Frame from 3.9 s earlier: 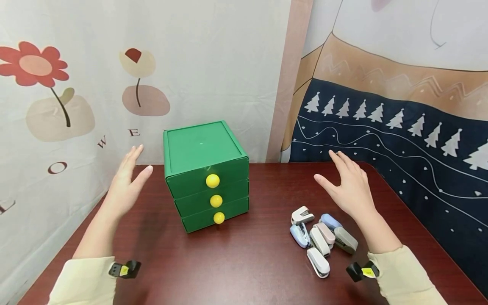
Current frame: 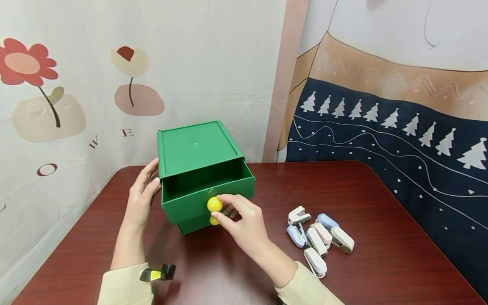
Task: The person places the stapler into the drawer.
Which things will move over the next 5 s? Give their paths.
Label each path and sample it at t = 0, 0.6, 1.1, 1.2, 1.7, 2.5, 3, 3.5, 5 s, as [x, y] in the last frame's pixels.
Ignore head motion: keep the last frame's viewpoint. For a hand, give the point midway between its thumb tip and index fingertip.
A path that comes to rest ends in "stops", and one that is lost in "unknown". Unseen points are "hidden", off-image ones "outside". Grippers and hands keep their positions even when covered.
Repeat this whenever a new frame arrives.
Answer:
green drawer with yellow knob: [210, 197] [213, 209] stops
white mini stapler: [299, 214] [299, 214] [299, 214] [299, 214] [299, 214] [299, 214] [299, 214] [299, 215] [296, 198]
right hand: [207, 208] [212, 223] [222, 224] [228, 223] [261, 218] [289, 207] [292, 210] [292, 216] [292, 198]

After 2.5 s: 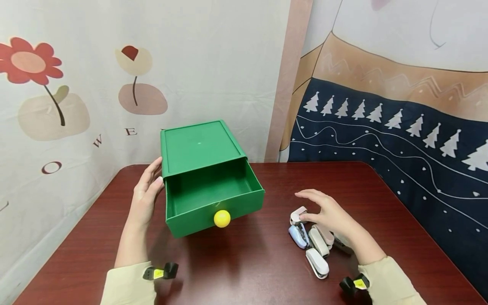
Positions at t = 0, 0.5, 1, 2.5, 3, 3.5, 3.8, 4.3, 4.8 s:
white mini stapler: [300, 215] [300, 215] [301, 215] [298, 199] [293, 187] [282, 175] [268, 172] [242, 173] [234, 179]
right hand: [291, 207] [294, 210] [294, 216] [294, 198] [289, 187] [279, 174] [263, 171] [237, 172] [229, 178]

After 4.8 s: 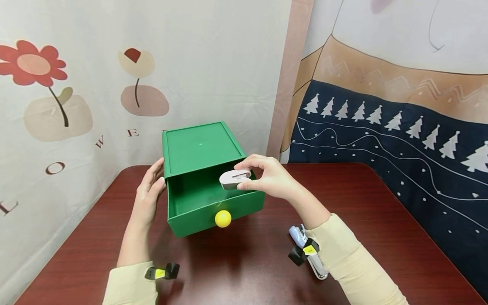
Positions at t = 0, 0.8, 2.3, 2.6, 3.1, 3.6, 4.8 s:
white mini stapler: [235, 180] [240, 192] stops
right hand: [230, 179] [242, 173] [309, 213] [319, 213] [326, 216] [327, 220] [328, 216]

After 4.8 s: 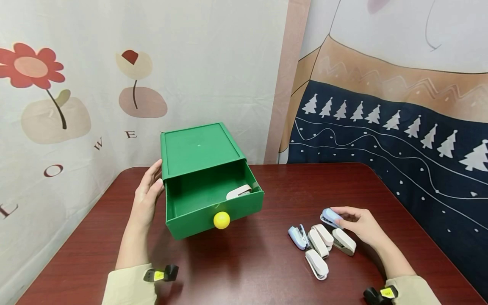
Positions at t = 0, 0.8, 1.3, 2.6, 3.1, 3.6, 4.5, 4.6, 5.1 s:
light blue mini stapler: [332, 219] [327, 209] [314, 200] [249, 175] [236, 175] [232, 176] [235, 185] stops
right hand: [328, 217] [322, 206] [310, 197] [243, 172] [228, 170] [225, 172] [248, 173] [254, 175] [276, 188]

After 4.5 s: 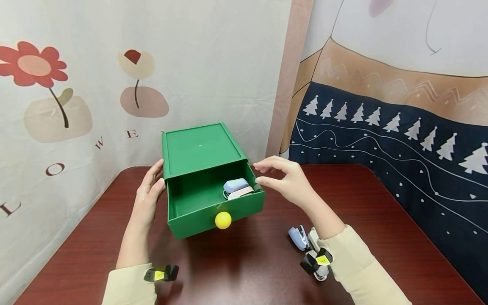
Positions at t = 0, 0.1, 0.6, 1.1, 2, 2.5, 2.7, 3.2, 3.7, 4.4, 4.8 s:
white and gray mini stapler: [342, 242] [342, 242] [342, 242] [342, 242] [342, 242] [344, 242] [344, 243] [345, 242] [346, 235] [335, 219] [322, 206]
right hand: [249, 173] [255, 175] [277, 189] [297, 205] [331, 227] [338, 237] [337, 239] [337, 238] [340, 232] [331, 216] [319, 204]

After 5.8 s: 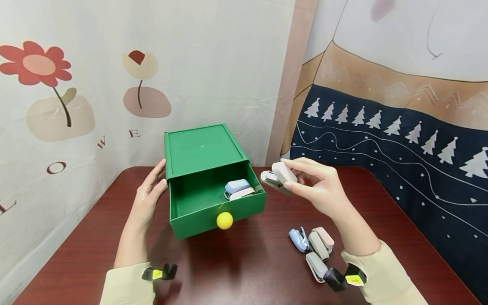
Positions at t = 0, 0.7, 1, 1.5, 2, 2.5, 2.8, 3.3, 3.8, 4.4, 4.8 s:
green drawer with yellow knob: [219, 212] [219, 212] [219, 212] [219, 212] [219, 212] [219, 212] [219, 212] [219, 212] [219, 212] [215, 199] [211, 187]
white and gray mini stapler: [280, 177] [236, 171] [220, 176] [203, 190] [204, 197] stops
right hand: [278, 175] [232, 169] [214, 173] [194, 188] [194, 197] [198, 186] [208, 188] [220, 215] [216, 225] [210, 208] [206, 193]

